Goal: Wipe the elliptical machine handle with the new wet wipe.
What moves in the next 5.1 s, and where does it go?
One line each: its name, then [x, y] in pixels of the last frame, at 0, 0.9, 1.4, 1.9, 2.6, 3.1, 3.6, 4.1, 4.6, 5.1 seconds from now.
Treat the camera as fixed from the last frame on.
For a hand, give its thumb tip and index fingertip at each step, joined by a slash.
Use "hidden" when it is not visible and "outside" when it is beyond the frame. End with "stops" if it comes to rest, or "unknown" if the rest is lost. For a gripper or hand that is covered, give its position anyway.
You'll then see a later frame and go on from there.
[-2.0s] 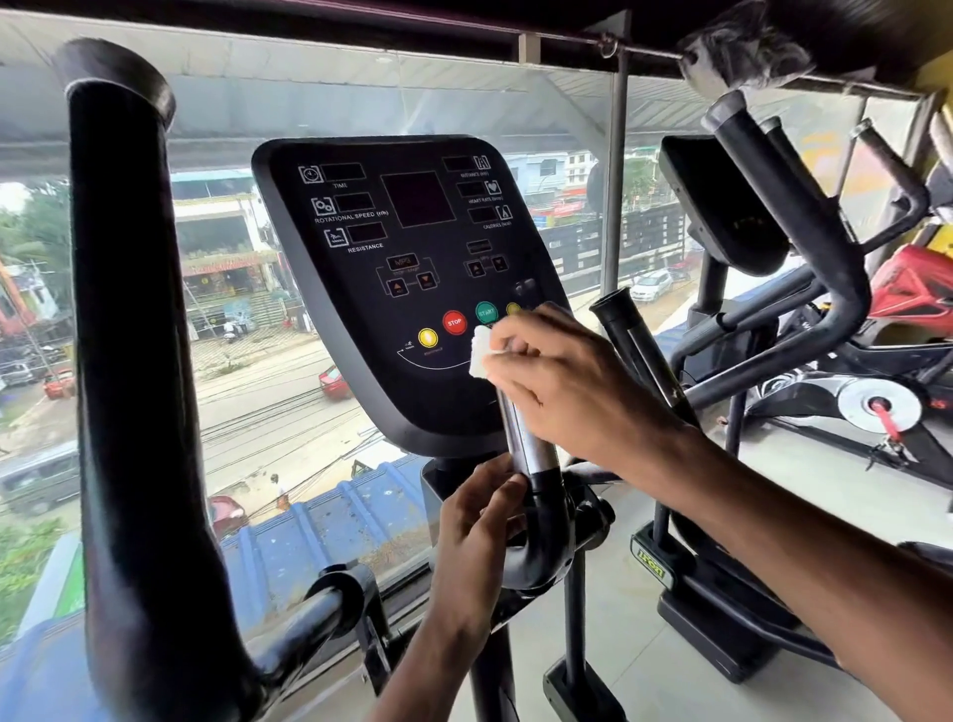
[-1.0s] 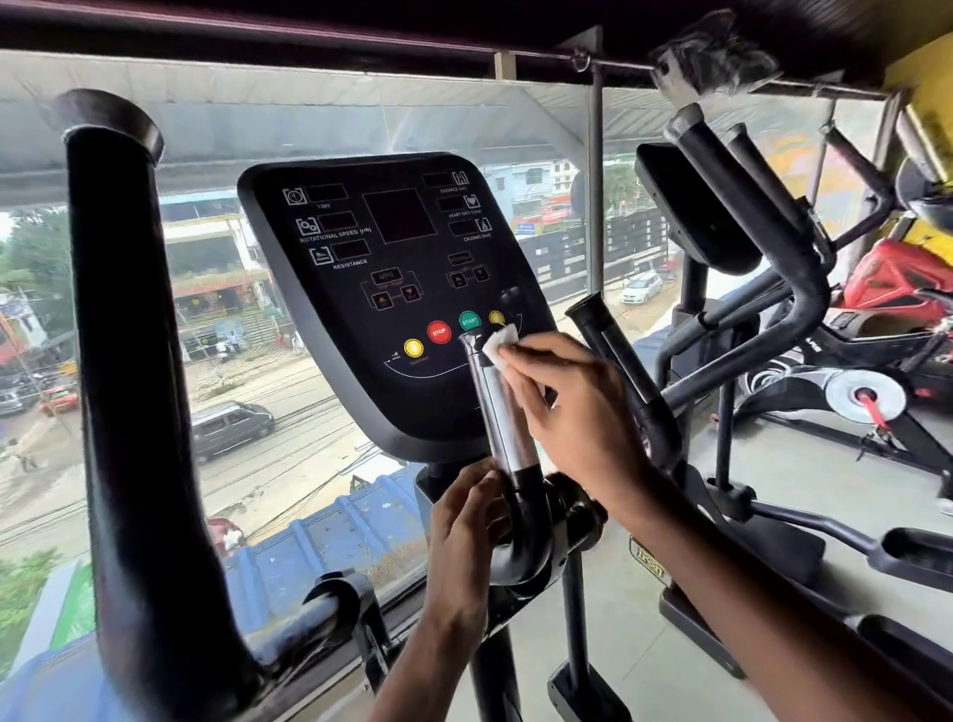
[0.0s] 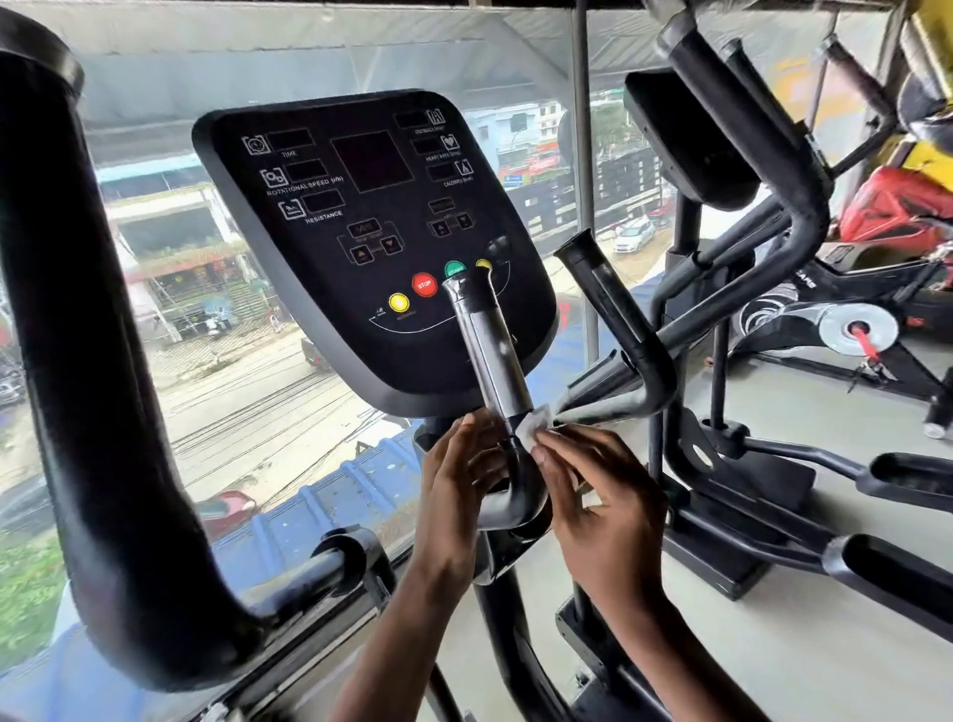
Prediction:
white wet wipe: [533, 426] [545, 491] [546, 493] [520, 522] [496, 528] [481, 531] [469, 534] [511, 526] [536, 466] [498, 444]
left hand: [479, 417]/[512, 420] [494, 437]/[516, 433] [507, 460]/[520, 456] [513, 480]/[527, 473] [494, 503]/[519, 494] unknown
right hand: [549, 453]/[543, 433] [551, 509]/[555, 496] [540, 523]/[545, 508] [513, 533]/[525, 528] [492, 536]/[492, 532] unknown

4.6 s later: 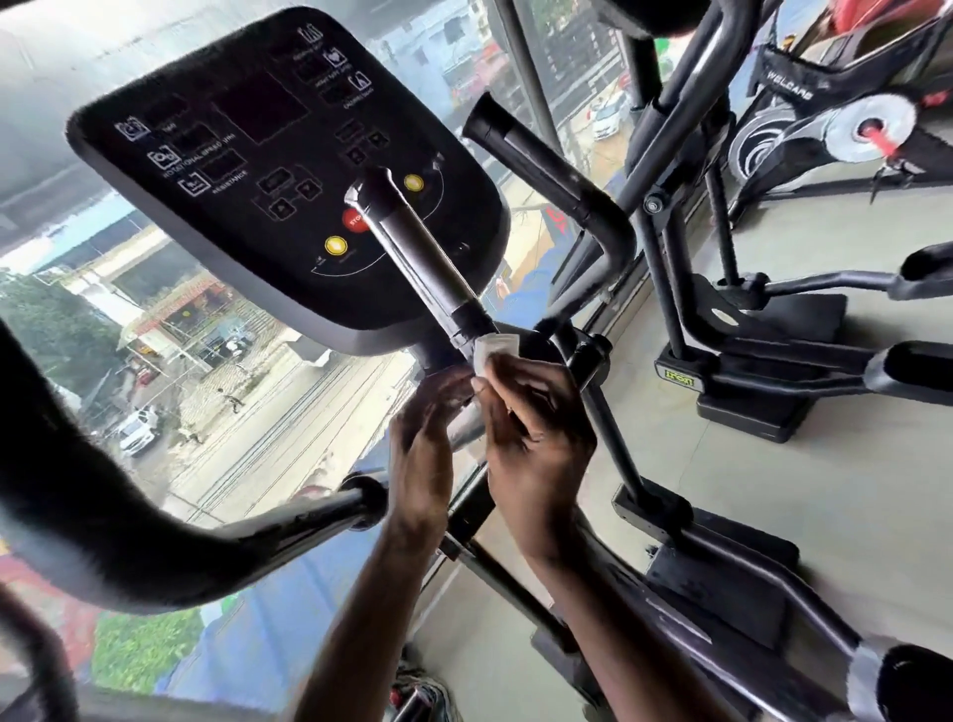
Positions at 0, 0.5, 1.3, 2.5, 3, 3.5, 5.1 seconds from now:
white wet wipe: [494, 351] [447, 341] [384, 247] [490, 356] [517, 400] [490, 438] hidden
left hand: [459, 388]/[477, 368] [444, 367]/[477, 362] [460, 353]/[463, 323] [457, 382]/[459, 322] [444, 399]/[464, 346] [452, 432]/[483, 385] unknown
right hand: [489, 383]/[491, 358] [466, 353]/[451, 345] [412, 259]/[400, 258] [517, 381]/[495, 357] [546, 411]/[536, 396] [498, 431]/[496, 431] unknown

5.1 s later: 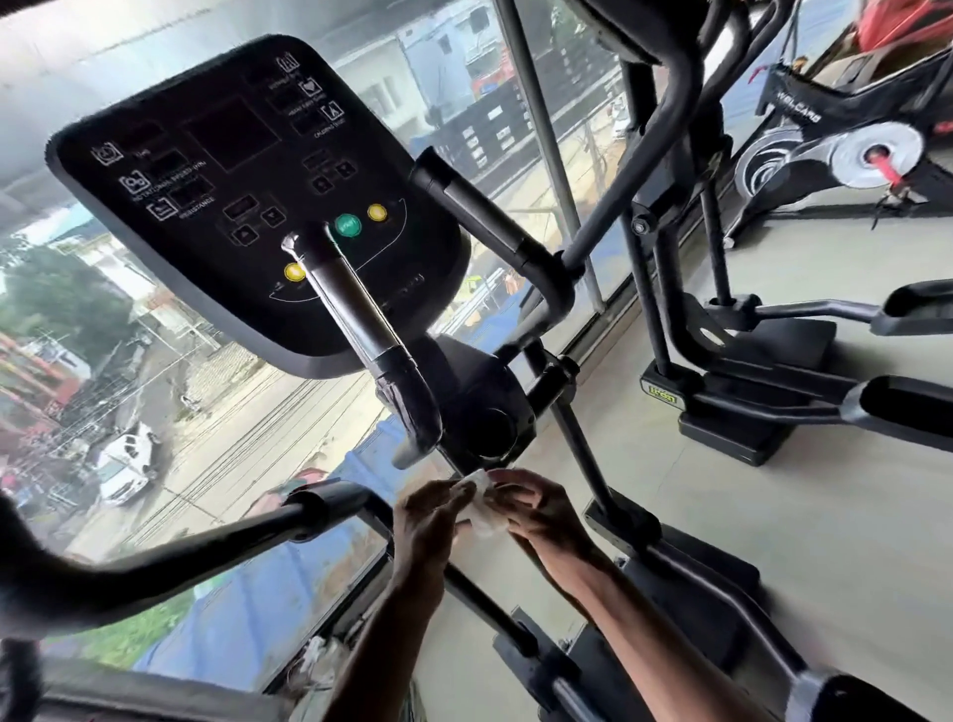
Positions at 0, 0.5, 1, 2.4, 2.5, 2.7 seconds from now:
white wet wipe: hidden hidden [460, 458] [415, 448] stops

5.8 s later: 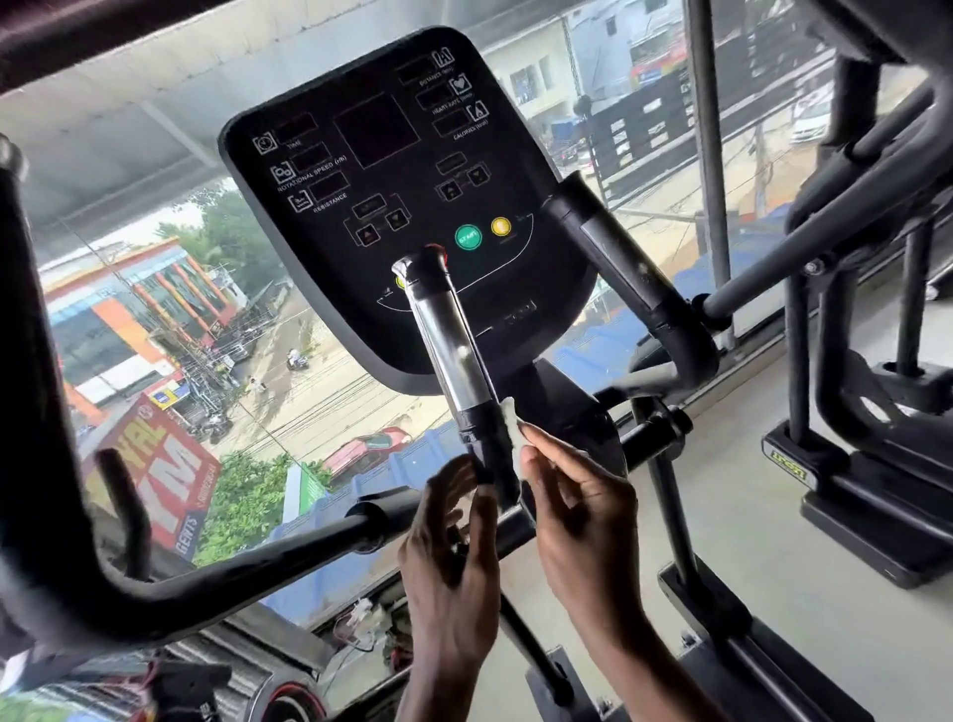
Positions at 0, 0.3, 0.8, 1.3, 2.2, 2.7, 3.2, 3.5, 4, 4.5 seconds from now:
white wet wipe: [514, 429] [497, 389] [484, 351] [445, 259] [411, 342] [406, 339] [435, 439] [459, 491] [497, 558] [454, 503]
left hand: [490, 486]/[486, 456] [475, 450]/[456, 416] [467, 433]/[459, 408] [442, 417]/[461, 408] [479, 455]/[471, 441] [457, 488]/[471, 478] [458, 506]/[442, 472] [475, 532]/[446, 483] [486, 567]/[488, 561] [460, 514]/[457, 508]
right hand: [524, 455]/[518, 429] [513, 407]/[501, 384] [500, 367]/[492, 345] [466, 296]/[452, 262] [447, 323]/[430, 354] [454, 341]/[438, 372] [457, 454]/[470, 457] [495, 520]/[480, 529] [522, 540]/[506, 532] [539, 496]/[524, 478]

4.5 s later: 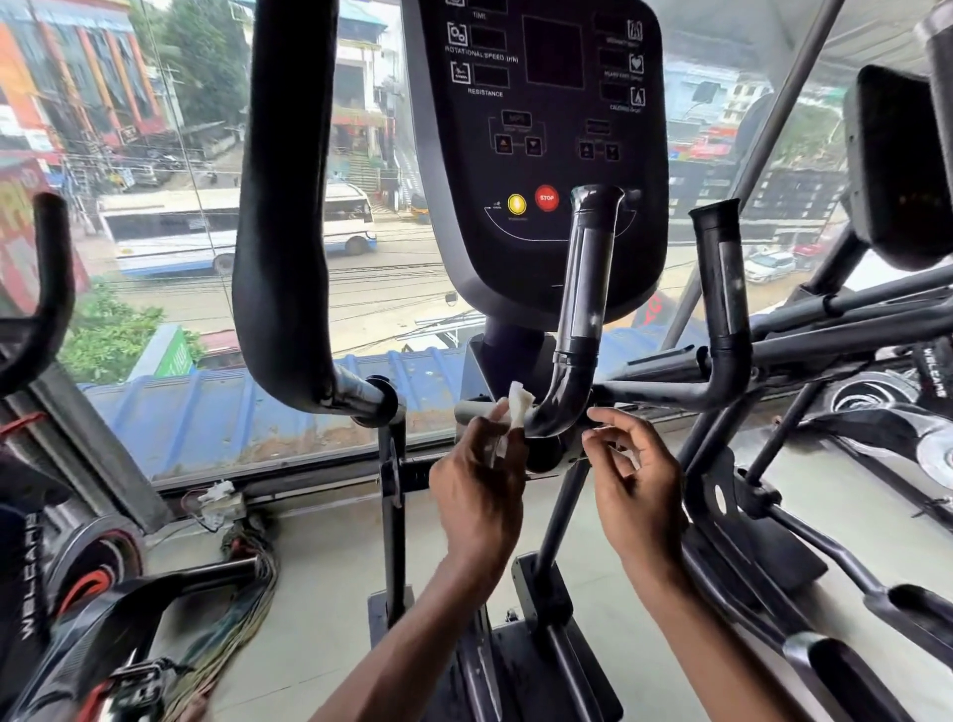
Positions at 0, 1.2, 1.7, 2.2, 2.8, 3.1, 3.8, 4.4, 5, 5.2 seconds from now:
white wet wipe: [515, 411] [530, 404] [490, 410] [495, 400] [491, 397] [484, 409] [467, 397] [470, 398] [477, 398] [490, 402]
left hand: [518, 422]/[514, 416] [499, 445]/[510, 403] [472, 448]/[484, 406] [473, 430]/[493, 394] [473, 444]/[491, 393] [469, 461]/[483, 414] [448, 443]/[467, 391] [442, 425]/[464, 394] [443, 417]/[472, 397] [443, 442]/[482, 399]
right hand: [591, 434]/[589, 415] [541, 431]/[566, 414] [536, 431]/[559, 419] [531, 434]/[552, 430] [532, 435]/[552, 432] [530, 436]/[551, 432] [530, 438]/[548, 433] stops

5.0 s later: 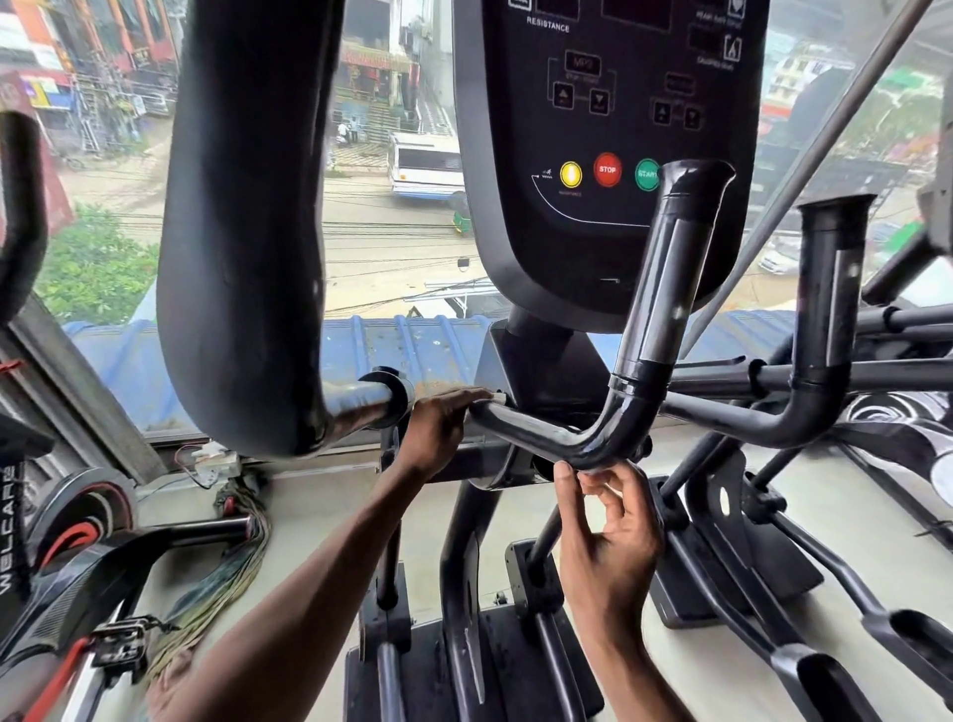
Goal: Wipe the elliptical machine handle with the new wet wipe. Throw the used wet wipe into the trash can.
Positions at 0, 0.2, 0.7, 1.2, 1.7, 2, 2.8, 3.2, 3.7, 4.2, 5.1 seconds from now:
white wet wipe: [496, 397] [512, 406] [492, 393] [522, 407] [486, 397] [551, 416] [571, 428] [535, 424] [550, 428] [619, 549] hidden
left hand: [456, 416]/[490, 395] [455, 447]/[503, 402] [449, 419]/[484, 389] [494, 454]/[519, 405] [467, 444]/[482, 398] [518, 487]/[538, 419] [548, 493]/[551, 434] [514, 489]/[536, 429] [514, 496]/[543, 433] [594, 566]/[626, 560] unknown
right hand: [565, 472]/[582, 467] [563, 473]/[581, 466] [565, 473]/[581, 463] [565, 470]/[583, 460] [568, 470]/[584, 461] [568, 470]/[584, 457] [630, 469]/[588, 482] [624, 469]/[585, 489] [624, 465]/[585, 467] [651, 539]/[627, 532] unknown

